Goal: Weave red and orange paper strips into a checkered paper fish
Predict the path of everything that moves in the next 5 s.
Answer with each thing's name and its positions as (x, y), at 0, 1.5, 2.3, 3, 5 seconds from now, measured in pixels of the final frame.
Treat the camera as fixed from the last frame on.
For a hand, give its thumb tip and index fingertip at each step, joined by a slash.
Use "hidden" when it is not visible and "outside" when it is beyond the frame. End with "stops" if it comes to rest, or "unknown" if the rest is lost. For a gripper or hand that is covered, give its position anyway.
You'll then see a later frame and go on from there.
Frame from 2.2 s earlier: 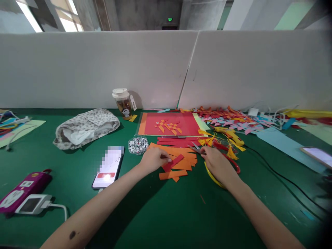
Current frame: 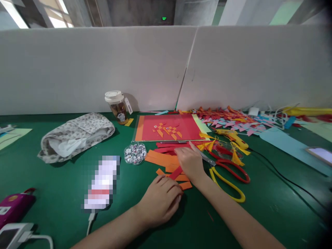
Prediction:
yellow hot glue gun: (232, 137) (232, 137) (232, 137) (232, 137) (253, 131)
bunch of yellow tassels: (219, 147) (219, 147) (220, 147) (212, 145) (235, 152)
red paper strip: (171, 150) (165, 161) (168, 162) (169, 163) (170, 166)
left hand: (180, 198)/(184, 196) (173, 174)/(175, 177) (173, 176)/(175, 181) stops
right hand: (177, 153)/(174, 153) (238, 152)/(237, 149) (227, 142)/(232, 145) (208, 145)/(209, 144) (261, 116)/(260, 118)

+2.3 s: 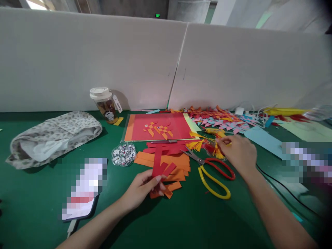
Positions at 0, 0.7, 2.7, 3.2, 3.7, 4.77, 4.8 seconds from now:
yellow hot glue gun: (217, 133) (217, 133) (239, 129) (227, 140) hidden (216, 122) (215, 122)
bunch of yellow tassels: (209, 145) (201, 144) (221, 151) (221, 151) (221, 151) (190, 137) (190, 137)
left hand: (162, 176)/(164, 181) (162, 177)/(164, 180) (163, 178)/(165, 180) (163, 179)/(164, 184) (155, 183)/(158, 164) (185, 135)/(162, 127) (188, 136)/(166, 126)
right hand: (215, 140)/(219, 143) (198, 143)/(198, 143) (245, 115)/(245, 117) (241, 111)/(244, 114) unknown

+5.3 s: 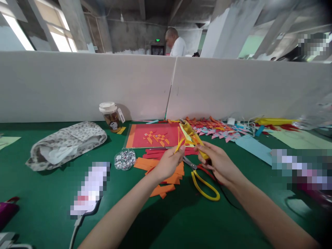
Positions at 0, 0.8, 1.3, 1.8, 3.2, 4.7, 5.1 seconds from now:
yellow hot glue gun: (194, 138) (218, 143) stops
bunch of yellow tassels: (181, 145) (181, 174) (212, 152) (206, 154) (204, 148) (200, 149) (200, 149)
red paper strip: hidden (159, 164) (159, 164) (159, 164) (159, 164) (156, 176) (157, 174)
left hand: (187, 145)/(179, 158) (177, 185)/(179, 176) (164, 195)/(170, 178) (150, 190)/(155, 189) (145, 189)/(151, 189) (151, 174)/(143, 174) (153, 176)/(148, 170)
right hand: (198, 144)/(194, 146) (181, 185)/(174, 161) (223, 148)/(221, 146) (193, 142)/(196, 144) (204, 150)/(206, 149) (162, 174)/(166, 164) (164, 171)/(168, 163)

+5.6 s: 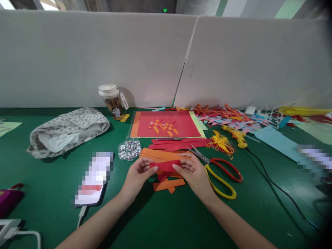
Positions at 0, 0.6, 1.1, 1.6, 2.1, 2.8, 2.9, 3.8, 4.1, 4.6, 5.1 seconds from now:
red paper strip: (165, 166) (166, 165) (167, 163) (165, 162) (171, 176) (174, 176) (174, 176) (174, 176) (174, 176) (174, 176) hidden
red paper strip: hidden hidden hidden hidden (175, 148) (177, 158) (175, 160) (166, 182) (171, 170) (173, 168) (177, 168)
left hand: (158, 167)/(152, 163) (158, 166)/(154, 163) (155, 163)/(154, 161) (153, 163)/(153, 161) (160, 173)/(159, 168) (160, 172)/(164, 159) (161, 174)/(166, 161) (167, 176)/(172, 173) (170, 183)/(170, 179) (163, 170)/(158, 176) (165, 174)/(161, 175)
right hand: (174, 165)/(180, 157) (176, 163)/(182, 157) (177, 162)/(183, 156) (178, 161)/(181, 159) (184, 151)/(180, 146) (177, 147)/(179, 153) (176, 150)/(179, 154) (172, 170)/(170, 168) (174, 167)/(180, 157) (177, 165)/(184, 156) (172, 169)/(180, 157)

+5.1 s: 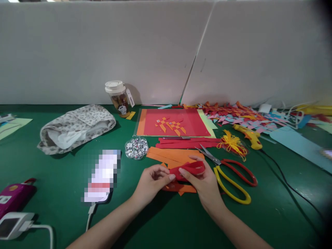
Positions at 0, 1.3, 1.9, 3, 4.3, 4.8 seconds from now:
red paper strip: (187, 170) (187, 172) (186, 170) (179, 189) (184, 172) (184, 168)
left hand: (175, 176)/(170, 176) (174, 173)/(171, 174) (173, 171)/(170, 175) (176, 182)/(177, 183) (177, 183)/(174, 180) (172, 176)/(169, 171)
right hand: (182, 170)/(190, 158) (182, 171)/(191, 159) (183, 170)/(192, 160) (183, 176)/(184, 175) (190, 165)/(196, 158) (195, 164)/(200, 160)

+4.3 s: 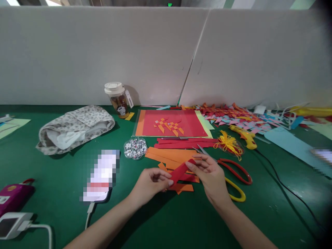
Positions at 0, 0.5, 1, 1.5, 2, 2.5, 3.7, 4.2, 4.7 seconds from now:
red paper strip: (181, 171) (181, 167) (181, 167) (181, 168) (180, 167) (175, 187) (174, 168) (177, 167) (178, 165)
left hand: (175, 182)/(171, 179) (169, 174)/(167, 170) (168, 173)/(166, 167) (168, 174)/(165, 167) (169, 173)/(165, 168) (176, 189)/(175, 194) (176, 180)/(172, 181) (177, 185)/(173, 180) (173, 176)/(174, 179)
right hand: (188, 164)/(193, 158) (192, 163)/(197, 159) (191, 163)/(199, 160) (189, 163)/(198, 159) (194, 160)/(195, 159) (178, 174)/(180, 174) (176, 175)/(180, 161) (176, 174)/(182, 161) (176, 173)/(183, 160)

